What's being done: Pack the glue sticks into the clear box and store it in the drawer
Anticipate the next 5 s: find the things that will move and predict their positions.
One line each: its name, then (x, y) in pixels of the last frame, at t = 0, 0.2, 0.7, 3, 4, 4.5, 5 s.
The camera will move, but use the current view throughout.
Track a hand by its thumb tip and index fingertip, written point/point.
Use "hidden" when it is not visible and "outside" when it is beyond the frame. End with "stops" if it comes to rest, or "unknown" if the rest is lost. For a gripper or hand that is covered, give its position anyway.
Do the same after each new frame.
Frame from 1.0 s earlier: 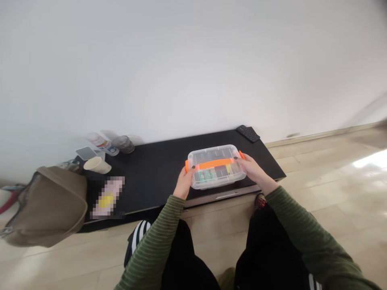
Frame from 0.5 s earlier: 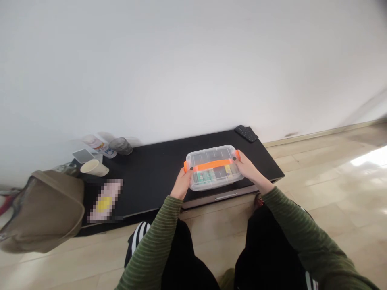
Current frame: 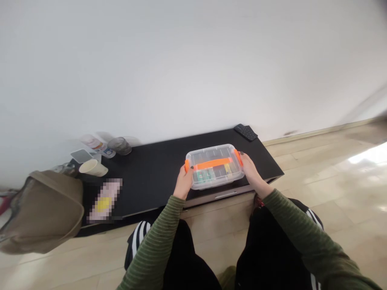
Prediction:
clear plastic box with orange latches: (213, 169) (213, 169) (209, 172) (209, 217) hidden hidden hidden
clear lid with orange handle: (213, 164) (213, 164) (209, 167) (209, 214) hidden hidden hidden
pale drawer with metal handle: (224, 194) (224, 194) hidden (234, 245) (224, 199) (218, 200) (218, 200)
right hand: (240, 154)/(237, 153) (249, 173)/(246, 177) unknown

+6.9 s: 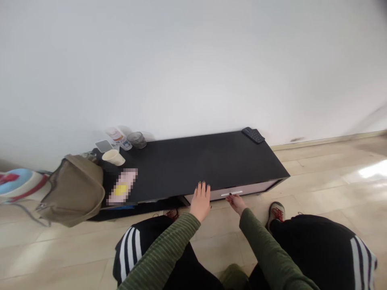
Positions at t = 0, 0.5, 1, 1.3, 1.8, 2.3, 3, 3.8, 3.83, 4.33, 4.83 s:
clear plastic box with orange latches: hidden (218, 199) (213, 212) (219, 216) (247, 203) (232, 166) (216, 163) (216, 162) (217, 162) (215, 163) (201, 156)
clear lid with orange handle: hidden (218, 196) (213, 209) (219, 214) (246, 200) (232, 162) (215, 159) (217, 158) (217, 157) (225, 161) (241, 142)
pale drawer with metal handle: (231, 193) (240, 212) (245, 233) (247, 237) (206, 225) (230, 192) stops
yellow glue stick: hidden hidden hidden hidden hidden (236, 172) (220, 167) (223, 165) (224, 165) (218, 159) (213, 153)
left hand: (210, 205)/(210, 186) (213, 214)/(211, 188) (235, 251)/(236, 235) (229, 288)/(229, 278) (230, 238)/(237, 232) (201, 171)/(204, 172) (194, 157)/(193, 168) (192, 158)/(195, 170) (191, 158)/(195, 170) (191, 159)/(195, 167) (181, 160)/(187, 167)
right hand: (229, 193)/(231, 195) (235, 216)/(236, 222) (231, 208)/(232, 207) (232, 211)/(235, 207) (265, 193)/(267, 186) (253, 160)/(255, 158) (236, 155)/(235, 158) (236, 151)/(232, 145) (236, 151)/(232, 146) (248, 145)/(248, 137) (254, 149)/(256, 146)

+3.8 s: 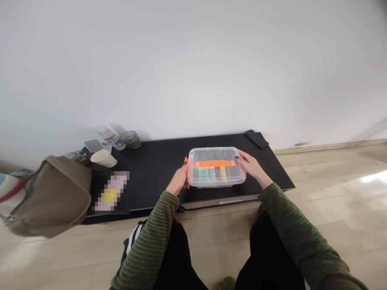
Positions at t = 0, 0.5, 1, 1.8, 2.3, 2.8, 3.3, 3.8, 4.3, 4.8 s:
clear plastic box with orange latches: (215, 169) (213, 169) (199, 161) (197, 162) (197, 162) (194, 159) stops
clear lid with orange handle: (216, 164) (225, 169) (243, 147) (240, 152) stops
green and white glue stick: hidden hidden (202, 164) (201, 164) (197, 166) (217, 184) (220, 185) (234, 173) (226, 166) (230, 167)
green and white glue stick: hidden hidden (207, 162) (200, 160) (197, 160) (217, 174) (219, 177) (236, 169) (229, 163) (232, 163)
yellow glue stick: (223, 172) (217, 166) (212, 159) hidden hidden (204, 159) stops
white glue stick cap: hidden hidden (200, 160) (198, 161) (192, 166) (210, 183) (214, 185) hidden hidden hidden
white glue stick cap: hidden hidden (205, 157) (197, 159) (193, 160) (212, 172) (213, 175) (218, 181) hidden hidden
yellow glue stick cap: hidden hidden (210, 157) hidden hidden (201, 155) stops
left hand: (188, 164)/(191, 177) (188, 165)/(192, 174) (176, 166)/(183, 174) (189, 180)/(188, 181) (191, 180)/(186, 185) (197, 176)/(199, 167) (215, 177)/(213, 173) (219, 184)/(214, 181) (224, 178)/(222, 170) (221, 171)/(224, 166)
right hand: (237, 158)/(233, 151) (252, 153)/(252, 144) (257, 156)/(259, 154) (199, 165)/(201, 161) (199, 170)/(199, 160) (218, 188)/(212, 172) (220, 187)/(217, 176) (237, 179)/(238, 170) (226, 170)/(233, 163) (231, 170)/(238, 165)

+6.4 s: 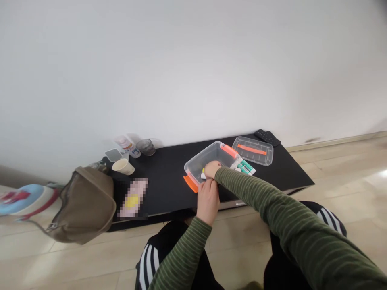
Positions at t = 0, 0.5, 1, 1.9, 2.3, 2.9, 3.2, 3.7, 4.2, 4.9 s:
green and white glue stick: hidden (230, 146) (241, 190) (258, 169) (257, 172) (255, 171) (255, 170) (257, 170) (257, 170) (251, 171)
yellow glue stick: hidden (230, 137) (238, 182) (254, 160) (253, 161) (256, 165) stops
white glue stick cap: hidden (227, 144) hidden hidden hidden (237, 176) (237, 176) (239, 176) (239, 176) (236, 176)
yellow glue stick cap: hidden (228, 134) (233, 180) (234, 175) (235, 174) stops
left hand: (215, 187)/(220, 184) (210, 180)/(212, 175) (234, 182)/(233, 173) (235, 178)/(230, 176) (235, 178)/(230, 174) (235, 181)/(232, 170) (236, 185)/(233, 171) (252, 202)/(246, 215) (224, 169)/(232, 191) (235, 182)/(235, 175)

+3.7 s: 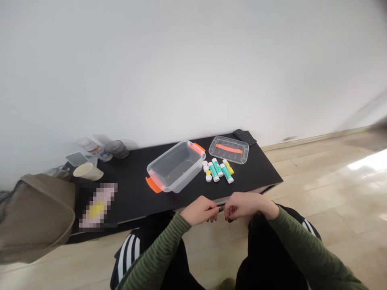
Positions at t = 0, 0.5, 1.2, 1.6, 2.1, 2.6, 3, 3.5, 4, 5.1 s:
green and white glue stick: (227, 173) (227, 173) (225, 172) (226, 170) (219, 178) (219, 173) (218, 173) (220, 175) (224, 165) (222, 165)
white glue stick cap: (209, 178) (209, 178) (210, 178) (208, 178) (209, 173) (208, 172) (208, 173) (210, 169) (221, 163) (220, 162)
left hand: (219, 204)/(213, 218) (193, 172)/(199, 195) (209, 184)/(210, 177) (209, 180)/(208, 177) (207, 172)/(206, 172) (206, 172)/(206, 170) (208, 173)/(208, 170) (210, 171)/(210, 166) (207, 177)/(212, 172) (210, 170)/(207, 173)
right hand: (231, 217)/(228, 221) (231, 164)/(233, 189) (226, 176)/(230, 176) (227, 175)/(231, 174) (223, 184)/(224, 182) (223, 179)/(219, 173) (222, 180)/(218, 174) (220, 177)/(220, 179) (226, 172)/(230, 170) (229, 168)/(229, 166)

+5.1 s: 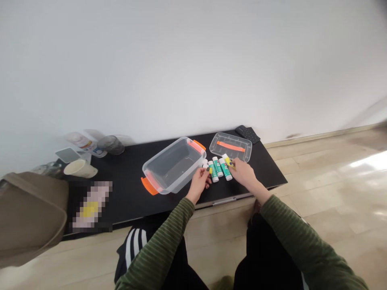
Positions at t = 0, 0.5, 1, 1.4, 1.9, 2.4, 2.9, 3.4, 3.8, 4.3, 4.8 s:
green and white glue stick: (218, 167) (218, 167) (218, 167) (218, 167) (218, 167) (218, 167) (218, 167) (211, 163) (212, 170) (217, 176) (219, 176)
yellow glue stick: (228, 161) (223, 174) (222, 175) (220, 178) (232, 164) stops
yellow glue stick cap: (210, 170) (212, 170) (213, 173) (212, 174) (229, 160) stops
left hand: (210, 170)/(208, 172) (209, 169)/(207, 171) (210, 172)/(208, 172) (212, 174)/(210, 173) (206, 171)/(209, 167) (206, 175)/(208, 167) (205, 180)/(208, 175) (203, 180)/(206, 176) (203, 170)/(204, 169) stops
right hand: (231, 167)/(231, 165) (224, 177)/(221, 172) (224, 179)/(220, 173) (224, 183)/(219, 179) (235, 171)/(236, 168) (233, 169)/(233, 167) (218, 169)/(220, 168) (215, 168)/(219, 167) (217, 174)/(220, 177) (222, 181)/(220, 175) (223, 179)/(220, 174)

